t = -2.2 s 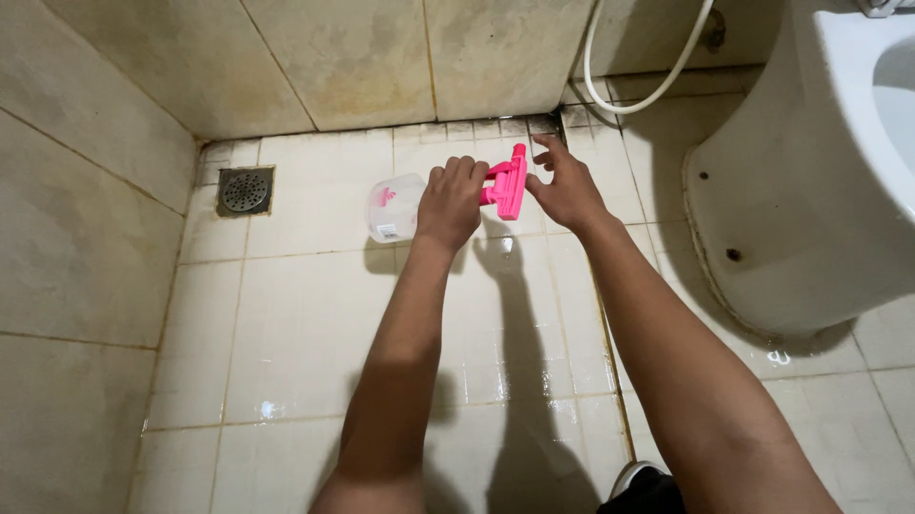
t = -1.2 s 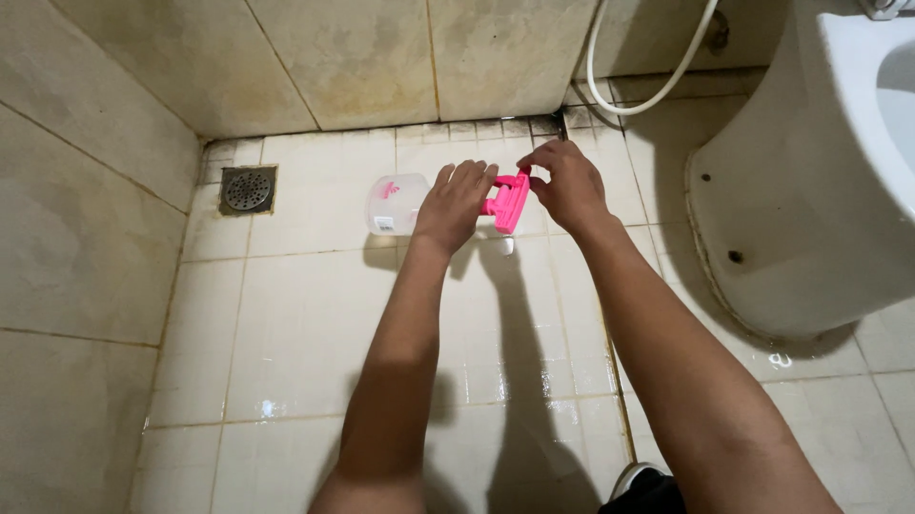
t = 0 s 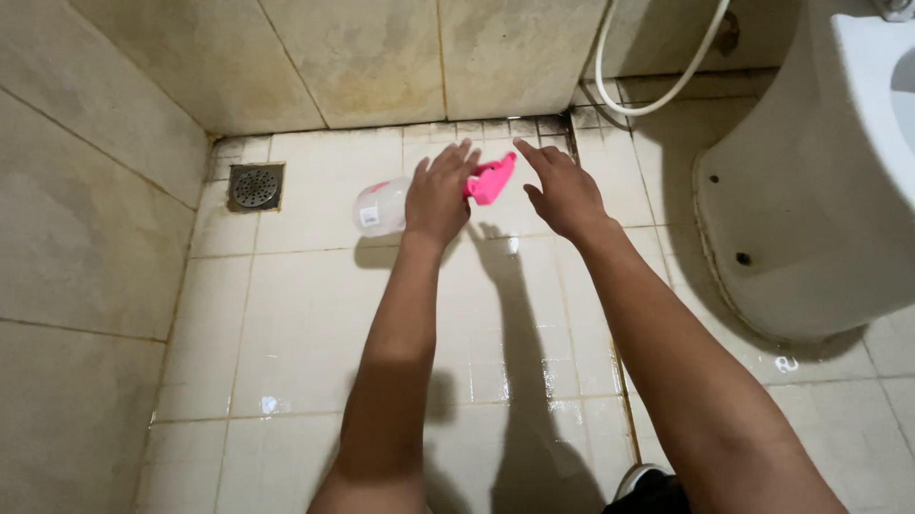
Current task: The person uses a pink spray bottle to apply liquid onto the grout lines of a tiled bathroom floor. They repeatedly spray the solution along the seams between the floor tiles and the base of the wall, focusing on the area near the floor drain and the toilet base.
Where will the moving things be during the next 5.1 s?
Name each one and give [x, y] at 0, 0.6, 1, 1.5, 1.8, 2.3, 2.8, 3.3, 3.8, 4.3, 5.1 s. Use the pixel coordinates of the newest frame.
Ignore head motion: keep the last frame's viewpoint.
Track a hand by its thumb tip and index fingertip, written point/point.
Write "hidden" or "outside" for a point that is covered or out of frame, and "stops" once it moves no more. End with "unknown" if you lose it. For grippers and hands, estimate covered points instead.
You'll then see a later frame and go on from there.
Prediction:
clear spray bottle with pink trigger: [432, 198] [413, 192] [426, 194] [460, 198] [465, 200] [462, 195] [482, 187] [481, 192] [481, 194] [472, 192] [467, 195]
left hand: [457, 193]/[481, 152] [441, 180]/[450, 153] [455, 172]/[462, 136] [487, 181]/[500, 144] [488, 190]/[506, 152] [492, 184]/[505, 168] [520, 174]/[526, 162] [522, 174]/[531, 153] [519, 178]/[524, 167] [510, 173]/[516, 157] [503, 177]/[510, 164]
right hand: [528, 191]/[519, 141] [535, 185]/[532, 139] [526, 191]/[523, 146] [507, 178]/[514, 184] [524, 186]/[524, 190] [531, 210]/[535, 171] [545, 202]/[548, 171] [541, 200]/[547, 172] [542, 202]/[547, 174] [531, 205]/[540, 167] [533, 202]/[537, 169]

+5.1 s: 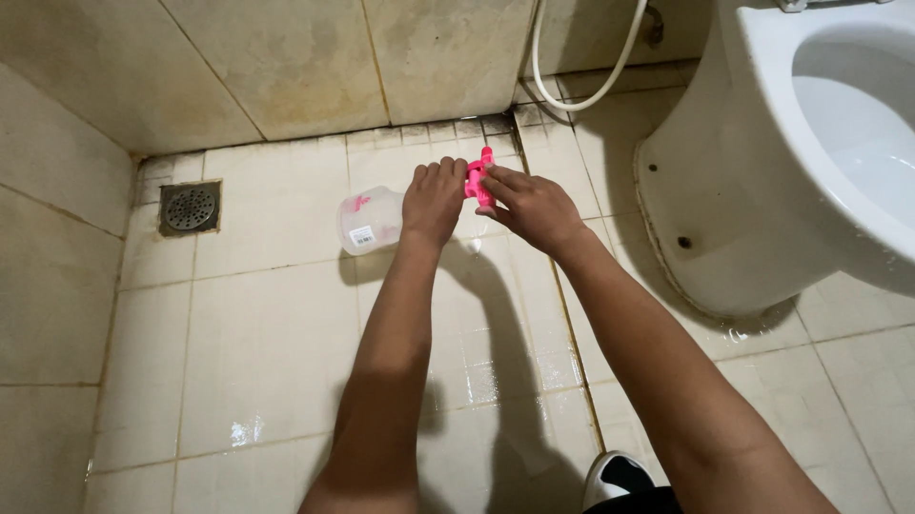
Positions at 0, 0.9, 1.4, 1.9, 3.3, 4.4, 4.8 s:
clear spray bottle with pink trigger: [416, 208] [425, 207] [493, 199] [521, 199] [547, 207] [541, 199] [552, 203]
left hand: [451, 188]/[457, 175] [451, 193]/[461, 164] [510, 188]/[494, 141] [532, 188]/[513, 150] [459, 203]/[469, 193] stops
right hand: [480, 210]/[481, 178] [490, 209]/[515, 140] [486, 223]/[514, 145] [497, 180]/[517, 147] [534, 176]/[537, 168] [533, 135]/[541, 139] [528, 153]/[545, 158]

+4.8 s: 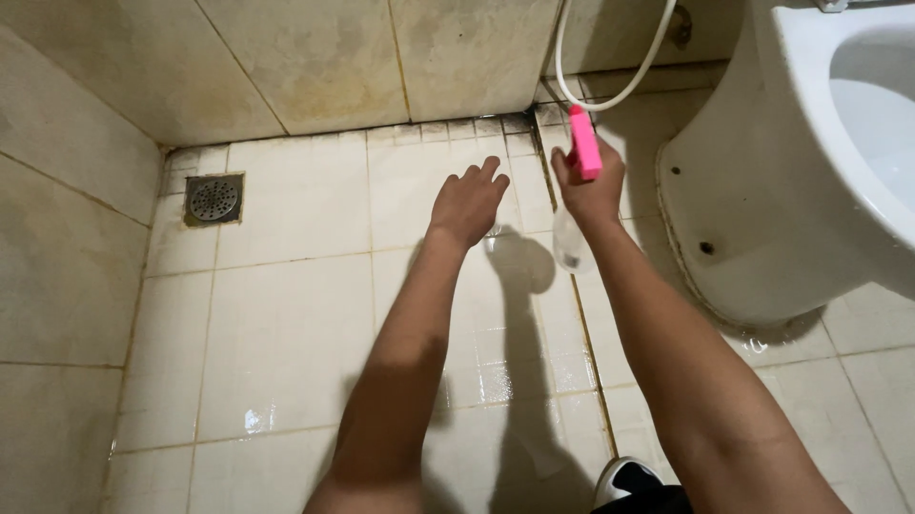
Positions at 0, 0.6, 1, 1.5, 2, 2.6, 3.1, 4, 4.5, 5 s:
clear spray bottle with pink trigger: [578, 204] [578, 205] [576, 205] [541, 194] [445, 183] [404, 197] [414, 200] [420, 196] [424, 196] [426, 203]
left hand: [485, 199]/[494, 187] [484, 198]/[495, 188] [485, 199]/[498, 185] [566, 221]/[523, 137] [479, 164]/[467, 128] [430, 189]/[433, 161] [439, 196]/[446, 159] [446, 195]/[455, 177] [447, 192]/[460, 159] [451, 197]/[463, 170]
right hand: [554, 153]/[572, 158] [544, 173]/[567, 166] [541, 170]/[562, 170] [521, 133]/[526, 141] [470, 198]/[495, 123] [486, 189]/[515, 132] [515, 171]/[516, 137] [510, 184]/[513, 139] stops

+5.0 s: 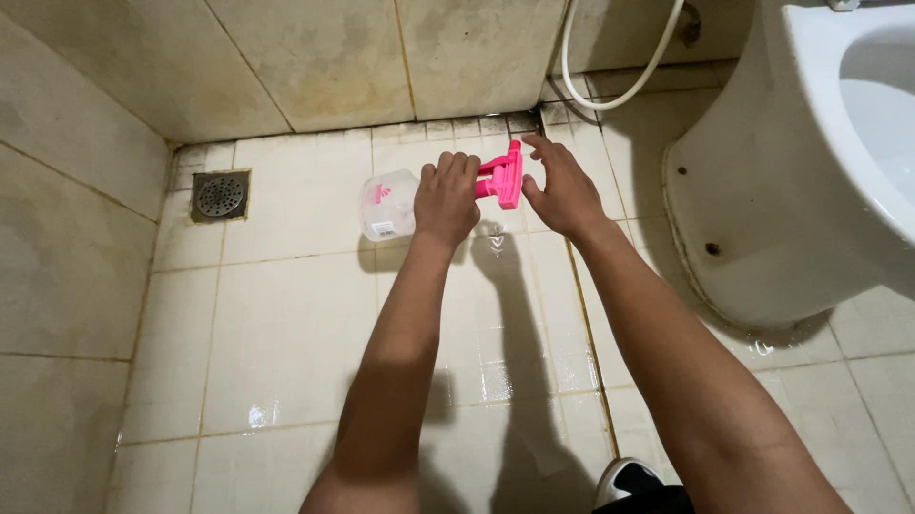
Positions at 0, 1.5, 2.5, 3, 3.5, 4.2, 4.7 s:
clear spray bottle with pink trigger: [437, 196] [392, 231] [469, 205] [480, 213] [478, 211] [472, 210] [506, 170]
left hand: [463, 190]/[475, 164] [404, 210]/[374, 155] [401, 224]/[414, 207] [384, 242]/[400, 223] [382, 240]/[402, 222] [386, 244]/[411, 218] [445, 209]/[452, 144]
right hand: [525, 181]/[528, 138] [385, 255]/[377, 182] [428, 202]/[420, 169] [440, 215]/[427, 188] [438, 207]/[428, 188] [434, 205]/[416, 178] [488, 143]/[499, 96]

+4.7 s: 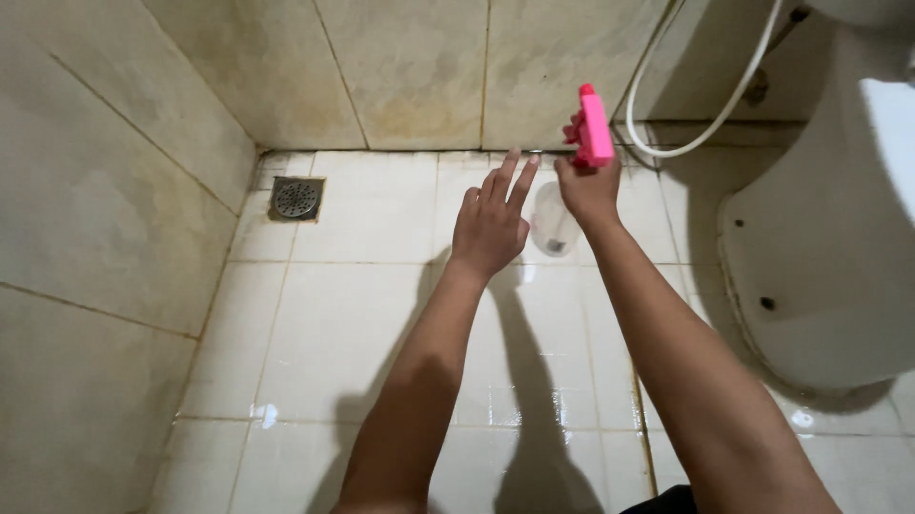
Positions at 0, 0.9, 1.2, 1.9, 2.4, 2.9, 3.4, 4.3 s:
clear spray bottle with pink trigger: [572, 186] [601, 183] [597, 186] [592, 187] [598, 182] [591, 187] [537, 190] [444, 206]
left hand: [510, 215]/[531, 155] [512, 204]/[545, 155] [530, 211]/[553, 158] [529, 205]/[553, 166] [544, 208]/[557, 166] [579, 225]/[554, 150] [568, 197]/[541, 133] [474, 190]/[472, 163]
right hand: [559, 159]/[576, 118] [611, 127]/[615, 126] [608, 123]/[608, 132] [604, 123]/[606, 119] [586, 134]/[599, 130] [577, 139]/[590, 147] [521, 145]/[533, 128] [522, 200]/[544, 154]

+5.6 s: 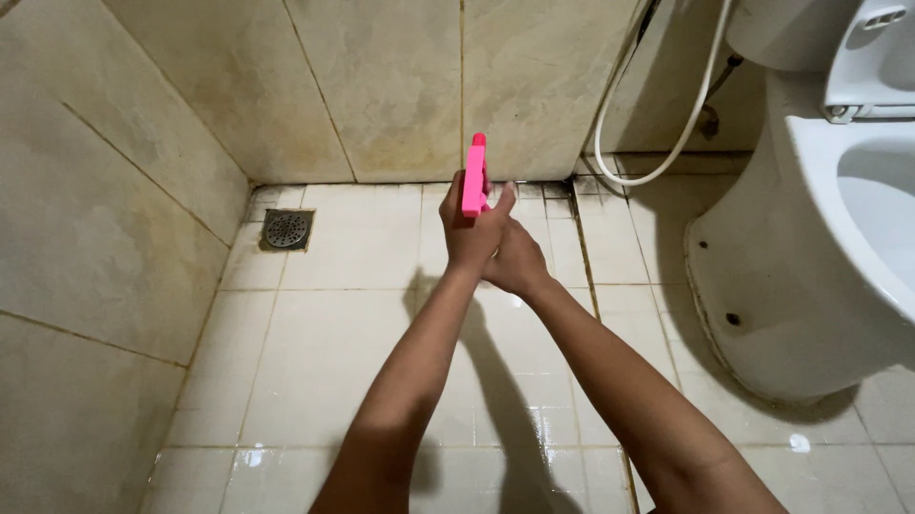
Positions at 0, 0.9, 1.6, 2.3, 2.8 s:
clear spray bottle with pink trigger: [482, 226] [500, 229] [495, 233] [526, 242] [608, 189]
left hand: [514, 188]/[490, 183] [496, 224]/[492, 181] [477, 235]/[477, 220] [515, 223]/[518, 187] [630, 171]/[627, 124]
right hand: [463, 260]/[473, 223] [497, 265]/[508, 227] [500, 263]/[502, 223] [519, 274]/[535, 230] [563, 210]/[611, 140]

